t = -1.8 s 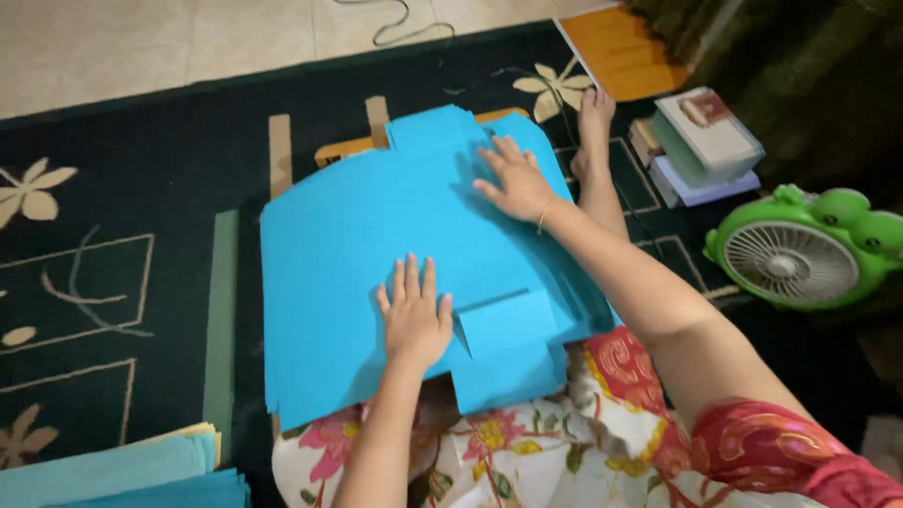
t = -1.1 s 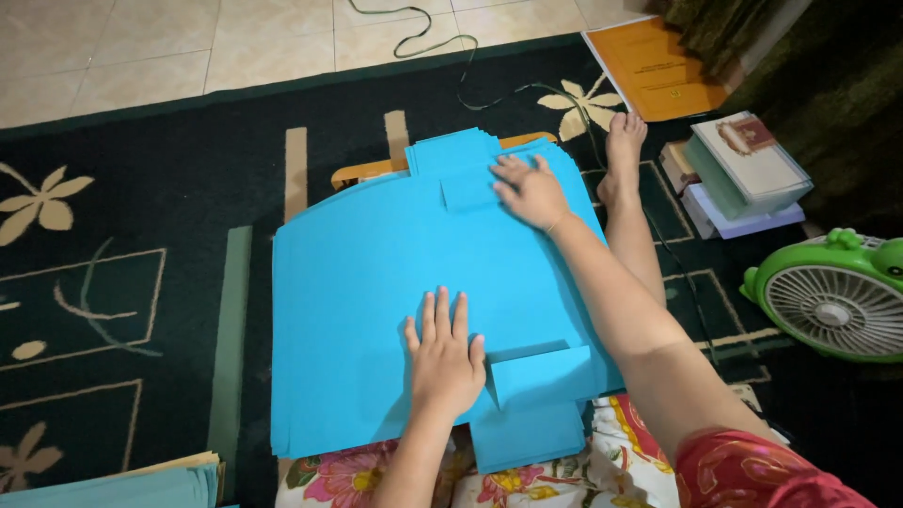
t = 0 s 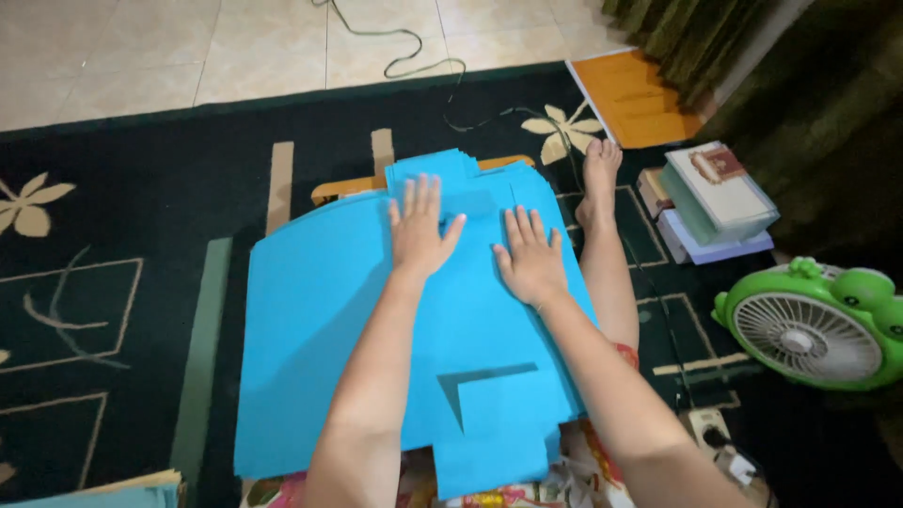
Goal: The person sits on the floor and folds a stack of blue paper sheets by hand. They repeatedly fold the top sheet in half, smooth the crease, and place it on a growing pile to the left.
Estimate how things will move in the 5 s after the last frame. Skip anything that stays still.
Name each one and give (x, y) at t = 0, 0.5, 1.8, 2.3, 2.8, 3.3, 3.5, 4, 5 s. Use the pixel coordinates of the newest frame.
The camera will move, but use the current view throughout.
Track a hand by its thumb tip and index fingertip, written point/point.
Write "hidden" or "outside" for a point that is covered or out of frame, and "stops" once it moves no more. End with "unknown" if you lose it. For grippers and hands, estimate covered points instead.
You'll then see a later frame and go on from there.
blue paper folder with printed emblem: (423, 317) (423, 317) (400, 377) (472, 323) (490, 327) (480, 309) stops
left hand: (463, 219)/(436, 180) (460, 230)/(446, 197) outside/(146, 488) (485, 408)/(475, 359) (451, 272)/(419, 247) (449, 262)/(414, 235) (449, 260)/(415, 234) (451, 258)/(418, 234) (443, 256)/(420, 234)
right hand: (496, 244)/(508, 214) (495, 245)/(507, 217) (490, 258)/(494, 230) (572, 227)/(536, 212) (482, 260)/(490, 225) (482, 226)/(502, 200) (514, 316)/(527, 277) (460, 280)/(454, 244) (466, 309)/(457, 271)

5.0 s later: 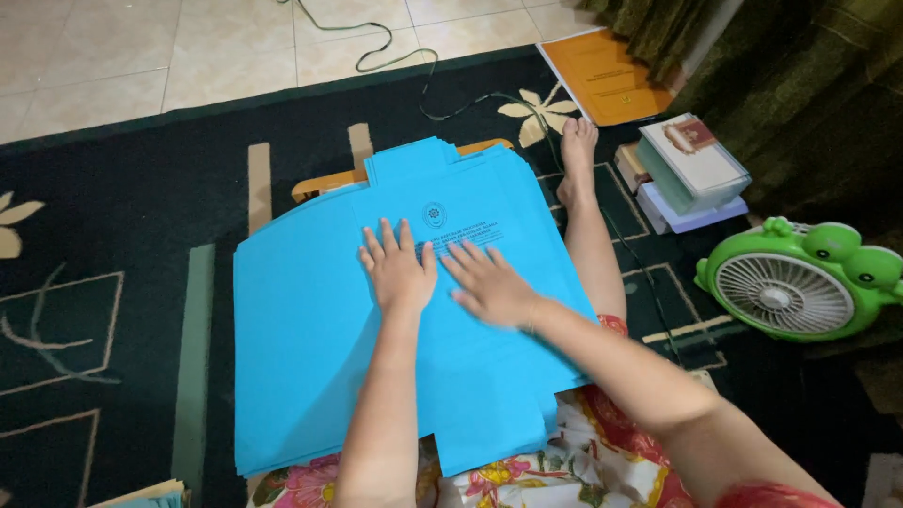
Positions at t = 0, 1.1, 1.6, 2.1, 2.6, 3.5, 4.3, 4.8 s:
blue paper folder with printed emblem: (468, 289) (468, 289) (468, 289) (468, 289) (468, 289) (476, 319) outside outside
left hand: (427, 244)/(403, 225) (476, 367)/(424, 331) (475, 254)/(450, 207) (440, 330)/(404, 292) (480, 303)/(479, 251) (404, 422)/(379, 410) outside outside
right hand: (453, 295)/(442, 259) (465, 207)/(484, 181) (471, 208)/(483, 183) (472, 208)/(480, 185) (472, 212)/(478, 189) (540, 292)/(543, 266) (392, 427)/(373, 411) outside

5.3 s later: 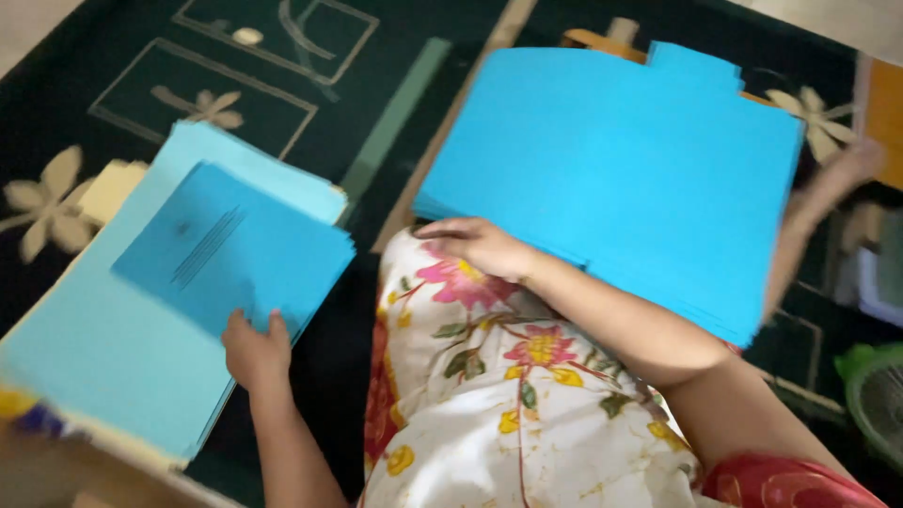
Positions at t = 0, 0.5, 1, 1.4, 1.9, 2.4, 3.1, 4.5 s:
blue paper folder with printed emblem: (233, 258) (326, 209) stops
left hand: (274, 317)/(238, 315) (640, 216)/(631, 156) (635, 240)/(617, 187) (637, 240)/(618, 187) (636, 254)/(618, 200) (642, 256)/(620, 203) (639, 255)/(618, 201) (595, 208)/(608, 182)
right hand: (429, 241)/(417, 230) (669, 278)/(701, 242) (693, 193)/(728, 173) (726, 122)/(760, 115) (735, 265)/(791, 273) (685, 217)/(730, 203) (703, 221)/(730, 203) (610, 236)/(625, 205)

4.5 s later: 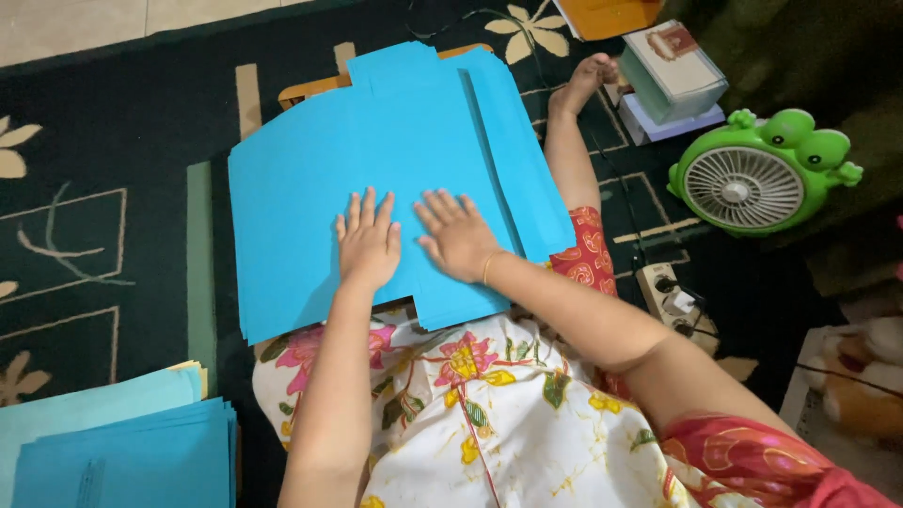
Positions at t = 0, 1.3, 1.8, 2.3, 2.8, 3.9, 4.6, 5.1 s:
blue paper folder with printed emblem: (398, 190) (393, 201) (398, 192) (398, 195) (398, 195) (367, 203) (446, 175) (440, 169)
left hand: (395, 225)/(391, 197) (405, 228)/(402, 200) (406, 231)/(391, 200) (413, 202)/(377, 178) (365, 128)/(330, 113) (115, 301)/(188, 262) (463, 253)/(436, 205) (465, 251)/(437, 205)
right hand: (420, 240)/(416, 206) (373, 122)/(381, 91) (476, 106)/(486, 88) (481, 194)/(510, 164) (476, 192)/(506, 158) (464, 204)/(492, 164) (525, 150)/(518, 139) (412, 152)/(414, 120)

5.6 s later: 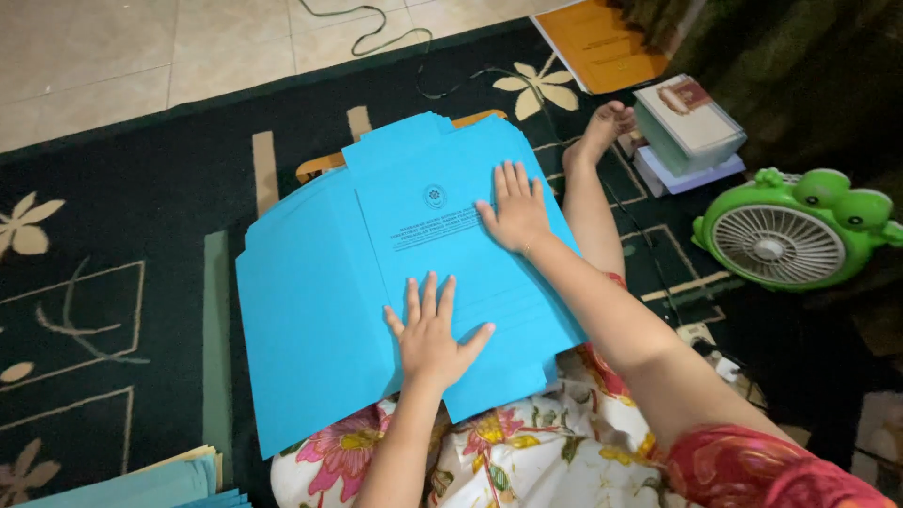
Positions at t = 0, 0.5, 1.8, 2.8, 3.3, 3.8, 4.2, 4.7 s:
left hand: (490, 329)/(453, 282) (385, 296)/(333, 279) (441, 288)/(422, 265) (450, 290)/(420, 264) (444, 291)/(418, 264) (464, 187)/(430, 159) (450, 277)/(410, 248) (490, 260)/(468, 227)
right hand: (477, 202)/(497, 171) (488, 349)/(487, 302) (511, 339)/(508, 295) (522, 258)/(540, 224) (486, 274)/(488, 235) (489, 223)/(496, 192) stops

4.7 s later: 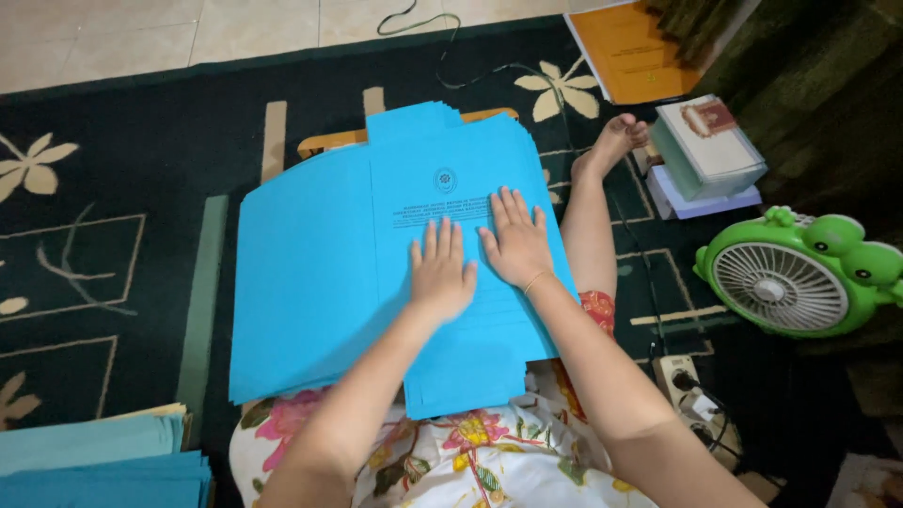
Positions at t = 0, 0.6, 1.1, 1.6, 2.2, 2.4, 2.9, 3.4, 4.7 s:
blue paper folder with printed emblem: (463, 251) (463, 251) (463, 251) (463, 251) (463, 251) (464, 256) (318, 326) outside outside
left hand: (473, 266)/(457, 229) (422, 243)/(388, 211) (490, 326)/(475, 284) (434, 191)/(400, 165) (417, 370)/(393, 338) (393, 374)/(369, 356) (287, 447)/(269, 422) outside (428, 311)/(388, 265)
right hand: (481, 227)/(493, 196) (480, 227)/(492, 196) (484, 228)/(495, 197) (485, 227)/(495, 200) (520, 230)/(518, 225) (558, 308)/(570, 300) (444, 375)/(441, 354) (161, 502)/(165, 469) (549, 303)/(581, 274)

